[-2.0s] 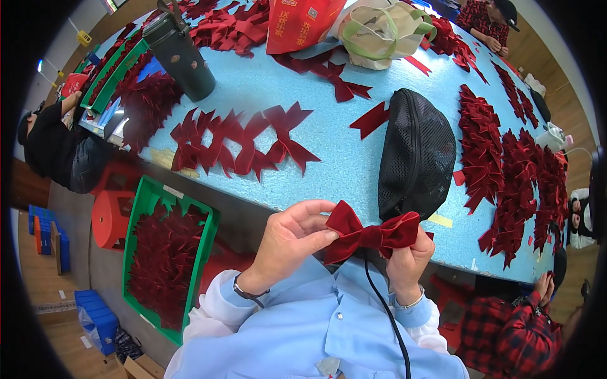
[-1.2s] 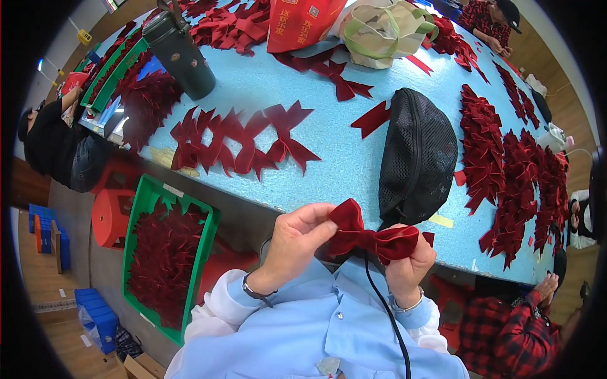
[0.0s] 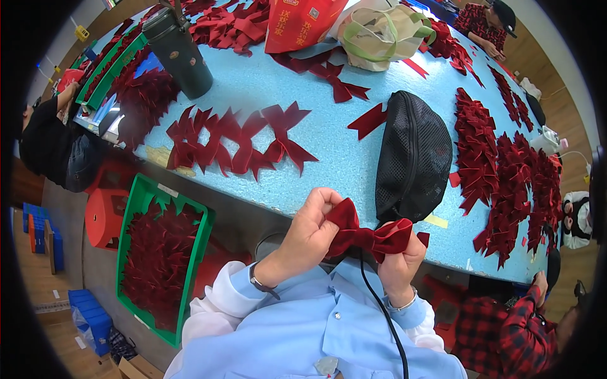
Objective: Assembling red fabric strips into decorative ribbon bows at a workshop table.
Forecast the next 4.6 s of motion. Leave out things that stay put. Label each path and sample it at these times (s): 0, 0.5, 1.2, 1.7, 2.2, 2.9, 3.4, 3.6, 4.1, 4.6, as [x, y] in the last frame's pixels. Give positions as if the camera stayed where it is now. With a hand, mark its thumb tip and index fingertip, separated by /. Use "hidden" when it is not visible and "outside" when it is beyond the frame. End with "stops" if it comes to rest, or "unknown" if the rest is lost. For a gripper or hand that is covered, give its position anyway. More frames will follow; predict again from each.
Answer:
dark red velvet ribbon bow: [365, 238] [366, 241] [367, 237] [358, 240] [357, 241] [358, 233] [358, 231] [358, 231] [355, 240] [351, 235]
left hand: [348, 213]/[349, 208] [350, 212]/[351, 213] [351, 209]/[346, 214] [341, 210]/[343, 207] [347, 209]/[334, 220] [331, 192]/[330, 223] [333, 195]/[326, 221] [332, 191]/[329, 219] [327, 202]/[325, 227] [319, 200]/[318, 222]
right hand: [386, 232]/[378, 235] [388, 234]/[382, 232] [391, 226]/[386, 221] [377, 227]/[376, 215] [384, 229]/[379, 235] [383, 219]/[377, 229] [381, 215]/[376, 225] [383, 215]/[378, 225] [383, 222]/[380, 230] [378, 216]/[373, 226]

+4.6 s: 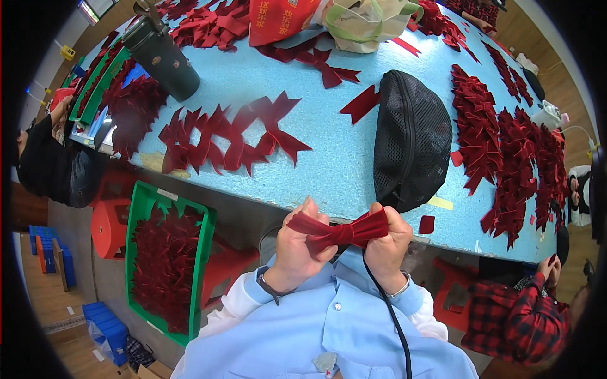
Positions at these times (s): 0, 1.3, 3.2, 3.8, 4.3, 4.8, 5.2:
dark red velvet ribbon bow: [343, 234] [350, 245] [359, 238] [315, 266] [299, 263] [256, 242] [276, 241]
left hand: [306, 201]/[307, 222] [323, 208]/[330, 236] [328, 225]/[325, 214] [279, 257]/[290, 236] [294, 275]/[287, 274] [258, 246]/[264, 249] [260, 234]/[274, 235]
right hand: [371, 212]/[366, 223] [379, 219]/[377, 235] [384, 208]/[385, 226] [333, 234]/[344, 249] [306, 243]/[321, 236] [313, 247]/[323, 231] [279, 254]/[281, 248]

